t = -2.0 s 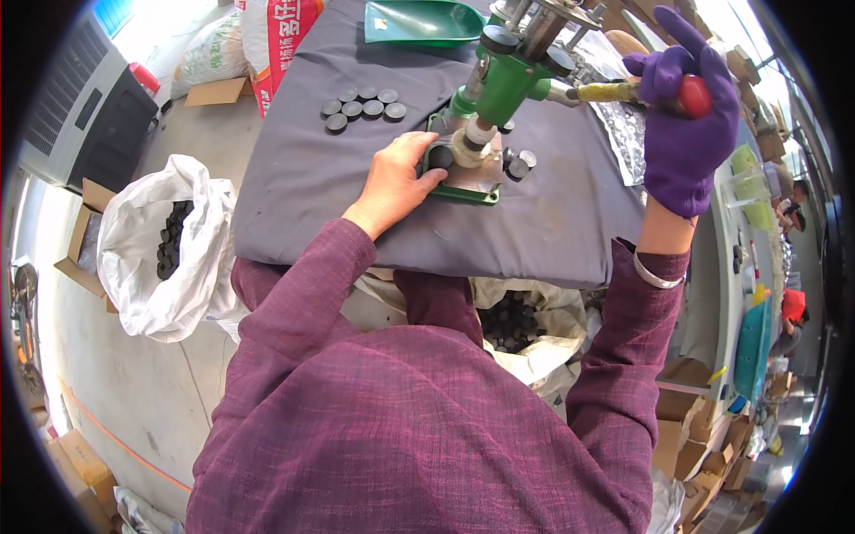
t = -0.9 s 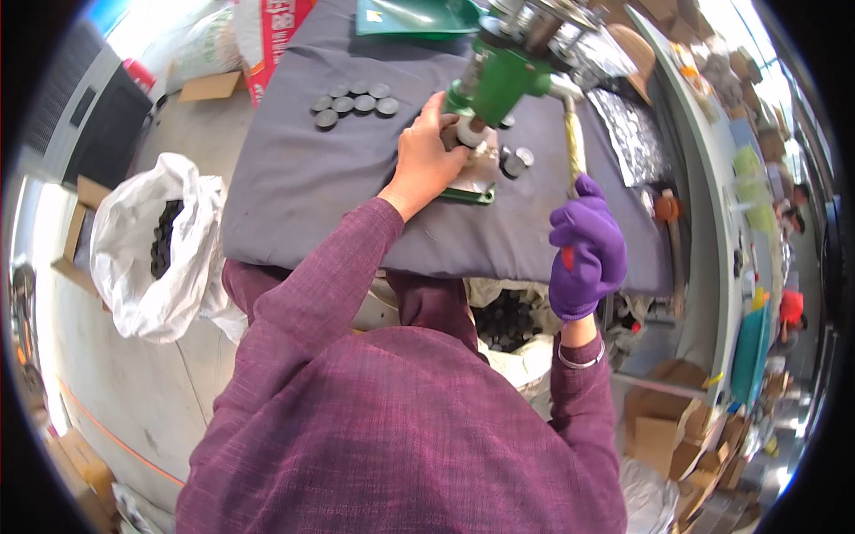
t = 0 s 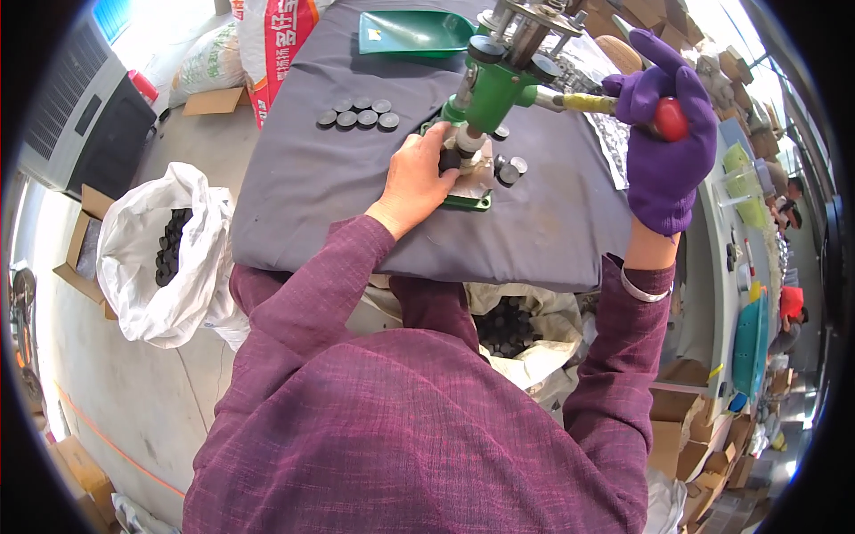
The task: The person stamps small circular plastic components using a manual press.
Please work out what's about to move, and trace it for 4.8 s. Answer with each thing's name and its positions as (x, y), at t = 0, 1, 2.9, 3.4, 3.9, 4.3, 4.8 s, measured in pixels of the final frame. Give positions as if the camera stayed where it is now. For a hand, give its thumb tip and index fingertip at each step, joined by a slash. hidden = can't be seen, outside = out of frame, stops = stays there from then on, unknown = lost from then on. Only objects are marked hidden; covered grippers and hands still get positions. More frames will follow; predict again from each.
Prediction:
press lever with red knob: (597, 104) (577, 131) (581, 119) (599, 98) (565, 157) (570, 143) (599, 97)
small round black cap: (346, 119) (346, 119) (347, 133) (450, 153) (451, 145) hidden hidden
small round black cap: (389, 120) (389, 120) (389, 120) (389, 120) (389, 120) (390, 123) (429, 148)
left hand: (452, 172)/(444, 125) (330, 132)/(328, 115) (356, 148)/(354, 133) (451, 165)/(444, 123) (456, 150)/(447, 107) (391, 142)/(396, 130) (434, 158)/(428, 112)
right hand: (688, 81)/(641, 44) (639, 169)/(603, 131) (659, 135)/(614, 98) (697, 69)/(632, 21) (569, 234)/(557, 211) (592, 214)/(571, 181) (678, 58)/(623, 23)

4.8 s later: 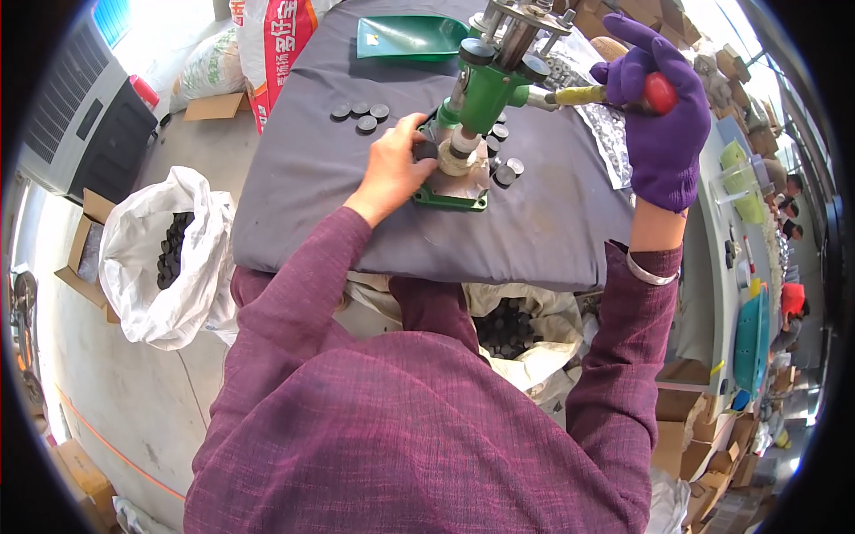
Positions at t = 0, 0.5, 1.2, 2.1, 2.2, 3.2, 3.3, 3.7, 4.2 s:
press lever with red knob: (588, 95) (573, 112) (562, 130) (569, 115) (559, 121) (554, 152) (554, 147) (555, 148) (578, 112)
small round black cap: (425, 151) (449, 151) hidden hidden hidden hidden hidden hidden hidden
small round black cap: (366, 124) (366, 124) (364, 126) (446, 151) (443, 150) hidden hidden hidden hidden
small round black cap: (379, 111) (379, 111) (379, 111) (379, 111) (379, 111) (386, 118) (386, 127) (439, 155) (448, 149)
left hand: (430, 161)/(423, 115) (464, 161)/(440, 106) (381, 150)/(381, 136) (458, 161)/(437, 116) (457, 160)/(434, 114) (388, 134)/(378, 117) (387, 136)/(376, 120) (441, 170)/(432, 149) (453, 166)/(441, 139)
right hand: (664, 52)/(609, 22) (665, 111)/(608, 70) (606, 184)/(577, 152) (658, 128)/(604, 88) (636, 175)/(591, 142) (561, 228)/(544, 200) (563, 227)/(545, 199) (564, 224)/(546, 197) (651, 112)/(605, 79)

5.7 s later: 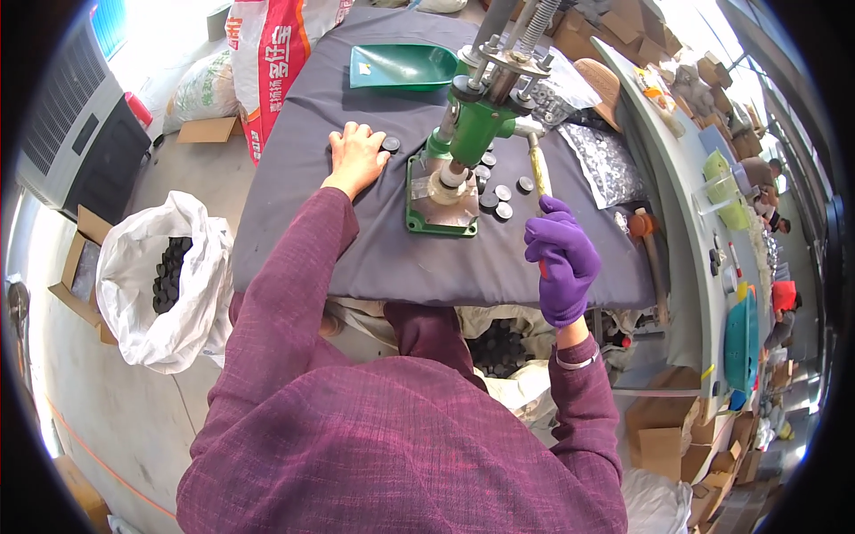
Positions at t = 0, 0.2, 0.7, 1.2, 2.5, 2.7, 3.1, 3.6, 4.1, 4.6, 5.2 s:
press lever with red knob: (541, 176) (543, 177) (537, 176) (555, 151) (561, 144) (565, 141) (563, 149) (551, 179) (575, 98) stops
green plastic scoop: (403, 67) (403, 67) (403, 67) (403, 67) (403, 67) (403, 67) (403, 67) (403, 67) (403, 67) (403, 61) (331, 69)
small round black cap: (390, 144) (395, 143) (388, 139) (439, 183) hidden hidden hidden hidden hidden hidden hidden
small round black cap: (335, 144) (335, 144) (335, 144) (335, 144) (425, 184) (437, 183) (445, 180) hidden hidden hidden hidden
left hand: (386, 156)/(378, 141) (393, 154)/(385, 136) (393, 147)/(384, 133) (439, 198)/(430, 175) (433, 199)/(422, 177) (444, 198)/(433, 176) (461, 192)/(446, 169) (422, 199)/(415, 165) (199, 245)/(190, 233) (206, 301)/(200, 290) (183, 328)/(179, 322)
right hand: (549, 251)/(533, 228) (551, 253)/(535, 229) (546, 251)/(530, 230) (608, 179)/(578, 151) (628, 143)/(587, 120) (634, 127)/(591, 107) (635, 152)/(591, 129) (553, 256)/(541, 233) (629, 55)/(624, 38) (357, 75)/(383, 62) (340, 110)/(335, 103)

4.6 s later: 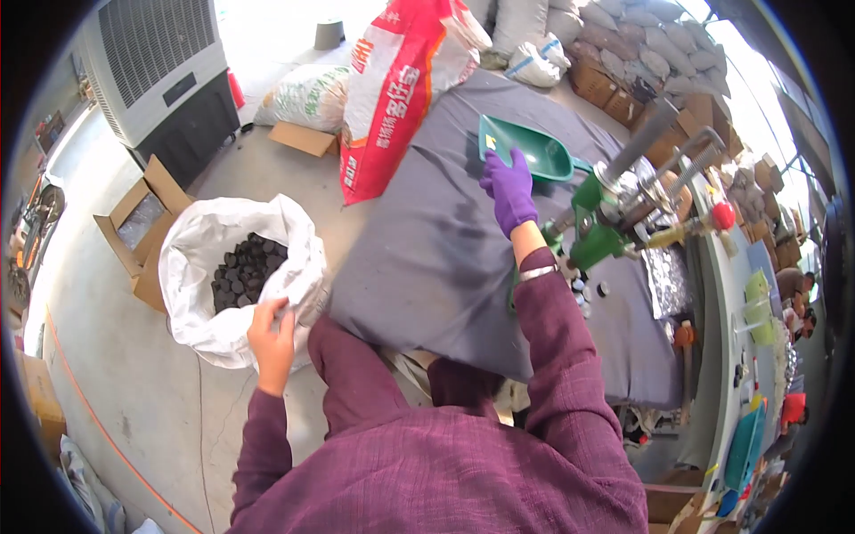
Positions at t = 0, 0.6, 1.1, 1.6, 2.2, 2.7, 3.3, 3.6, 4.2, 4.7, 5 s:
green plastic scoop: (526, 150) (458, 134) (281, 338) (181, 292) (192, 289) (235, 289) (224, 309) (237, 317) (263, 309) (276, 307) (276, 302)
white woven sack of black caps: (244, 280) (241, 280) (210, 250) (210, 250) (247, 276) (244, 282) (241, 285) (255, 287) (259, 287) (246, 291) (243, 293)
left hand: (286, 316)/(283, 303) (256, 334)/(252, 327) (203, 322)/(185, 288) (139, 330)/(128, 338) (150, 307)/(134, 310) (202, 286)/(195, 287) (197, 311)/(180, 280) (214, 346)/(191, 322) (260, 345)/(234, 334) (294, 338)/(259, 338) (292, 335)/(272, 339)
right hand: (488, 153)/(508, 144) (458, 177)/(455, 168) (344, 259)/(315, 264) (275, 288)/(271, 258) (284, 324)/(287, 315) (287, 335)/(288, 331) (285, 334)/(289, 328) (283, 337)/(286, 333) (293, 345)/(296, 343) (299, 353)/(301, 351) (305, 357)/(309, 353)

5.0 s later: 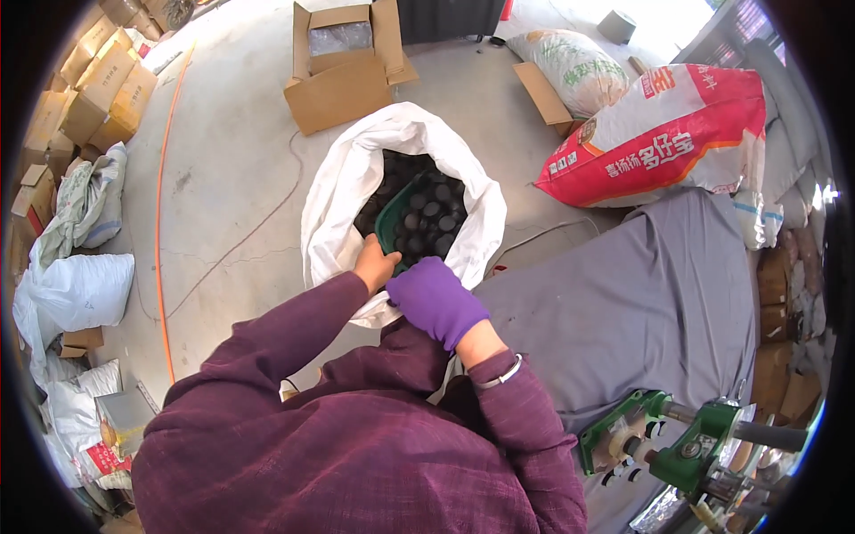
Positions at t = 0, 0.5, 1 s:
green plastic scoop: (417, 218) (438, 210) (425, 221)
white woven sack of black caps: (403, 210) (417, 197) (426, 200)
left hand: (402, 256)/(382, 240) (420, 237)/(395, 231) (401, 244)/(398, 240)
right hand: (399, 299)/(405, 298) (406, 274)/(411, 275) (399, 293)/(405, 295)

